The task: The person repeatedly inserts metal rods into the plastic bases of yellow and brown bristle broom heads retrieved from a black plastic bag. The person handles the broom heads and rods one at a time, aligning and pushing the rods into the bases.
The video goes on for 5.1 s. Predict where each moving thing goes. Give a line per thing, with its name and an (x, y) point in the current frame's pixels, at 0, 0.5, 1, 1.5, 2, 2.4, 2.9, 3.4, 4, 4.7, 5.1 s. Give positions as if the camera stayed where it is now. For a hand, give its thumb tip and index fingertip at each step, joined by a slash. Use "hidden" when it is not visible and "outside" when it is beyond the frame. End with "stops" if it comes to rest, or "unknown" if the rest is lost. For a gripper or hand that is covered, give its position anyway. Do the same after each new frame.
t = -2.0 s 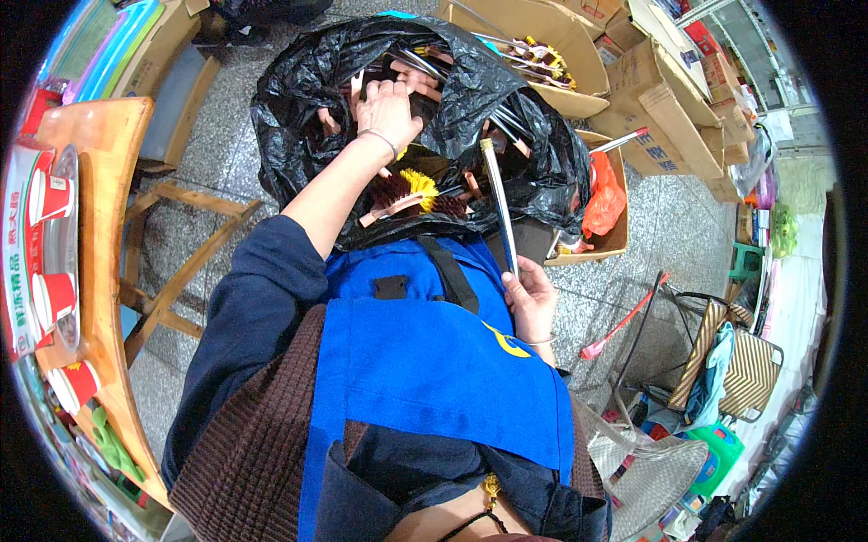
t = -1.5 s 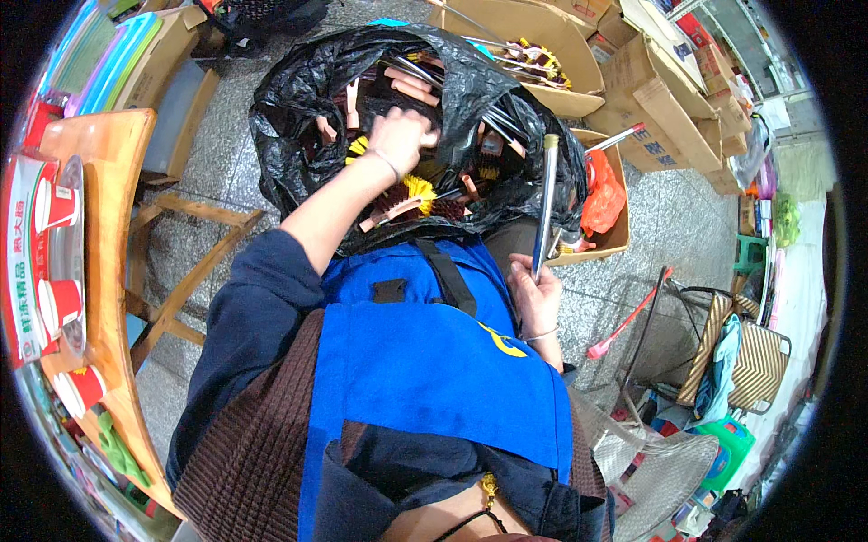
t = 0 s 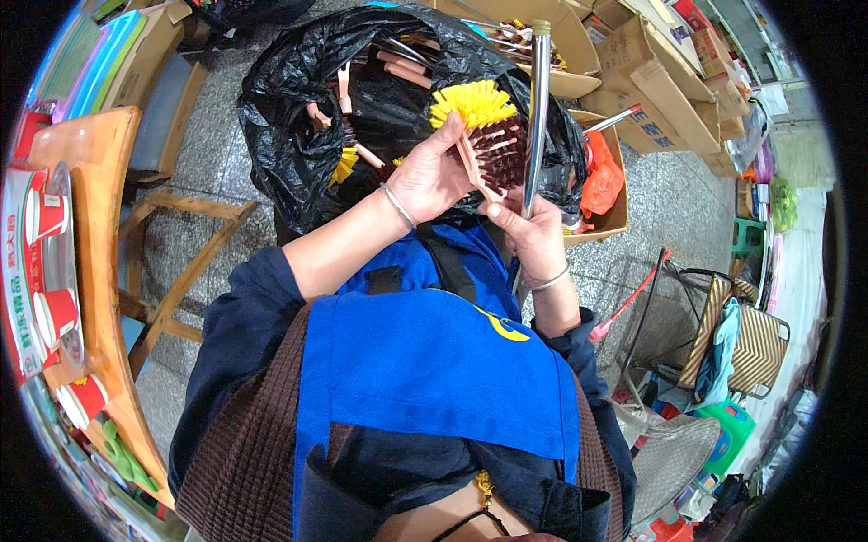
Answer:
shiny metal rod: (536, 142) (516, 172) (485, 194) (486, 194) (476, 209) (482, 208) (478, 201) (478, 194) (483, 190) stops
yellow and brown bristle broom head: (481, 135) (401, 86) (376, 67) (381, 69) (386, 75) (401, 96) (405, 104) (408, 99) (411, 97) (403, 95) (406, 85)
left hand: (451, 112)/(494, 118) (372, 62)/(401, 55) (331, 54)/(362, 40) (342, 54)/(371, 44) (357, 59)/(375, 54) (378, 81)/(394, 76) (388, 89)/(401, 90) (398, 94)/(407, 98) (425, 118)/(436, 123) (434, 121)/(441, 122) (446, 122)/(450, 121)
right hand: (490, 209)/(492, 196) (524, 232)/(526, 227) (511, 249)/(520, 226) (513, 247)/(524, 226) (502, 259)/(500, 248) (498, 250)/(503, 233) (497, 236)/(503, 215) (497, 231)/(503, 211) (498, 227)/(503, 209) (498, 226)/(505, 204) (506, 235)/(505, 219)

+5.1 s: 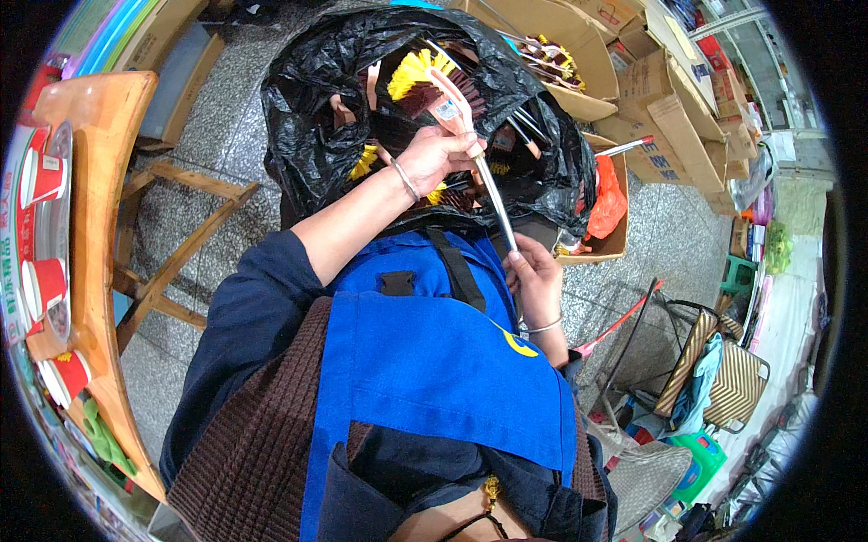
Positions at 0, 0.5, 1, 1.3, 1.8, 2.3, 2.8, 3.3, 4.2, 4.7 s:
yellow and brown bristle broom head: (437, 89) (418, 84) (429, 67) (427, 76) (438, 68) (419, 54) (423, 40) (394, 37) (405, 47) (404, 51)
left hand: (471, 133)/(474, 133) (458, 123)/(461, 123) (457, 116)/(461, 119) (463, 123)/(467, 123) (470, 122)/(475, 119) (441, 79)/(464, 104) (458, 72)/(462, 104) (436, 63)/(445, 89) (448, 71)/(453, 97) (444, 83)/(450, 108)
right hand: (515, 253)/(516, 237) (509, 278)/(517, 255) (524, 303)/(521, 297) (527, 284)/(536, 272) (517, 272)/(515, 263) (525, 265)/(537, 251) (518, 265)/(499, 261) (523, 271)/(529, 261) (522, 275)/(530, 263) (520, 283)/(523, 268)

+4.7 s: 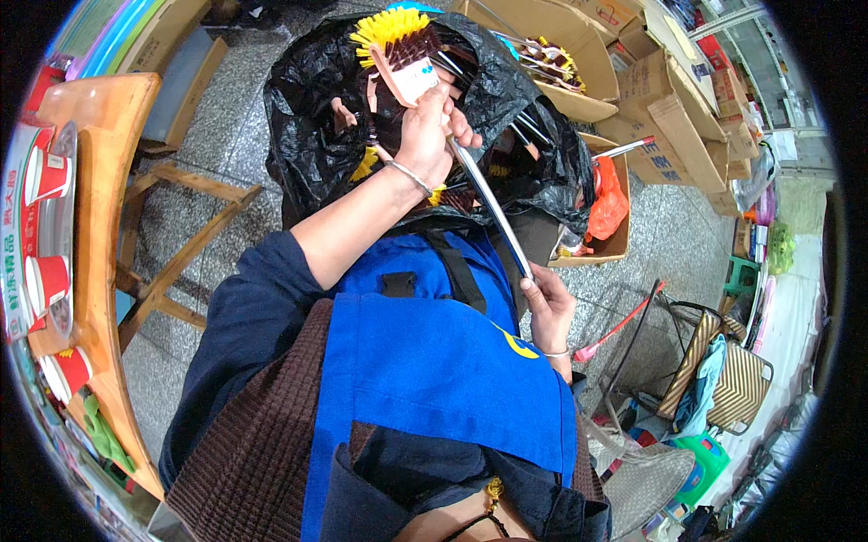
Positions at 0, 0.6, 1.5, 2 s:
yellow and brown bristle broom head: (401, 53) (377, 38) (402, 26) (382, 36)
left hand: (441, 84)/(447, 109) (424, 63)/(427, 88) (440, 57)/(443, 84) (426, 59)/(430, 85)
right hand: (520, 283)/(523, 268) (528, 282)/(542, 266) (516, 298)/(506, 285) (533, 289)/(544, 271)

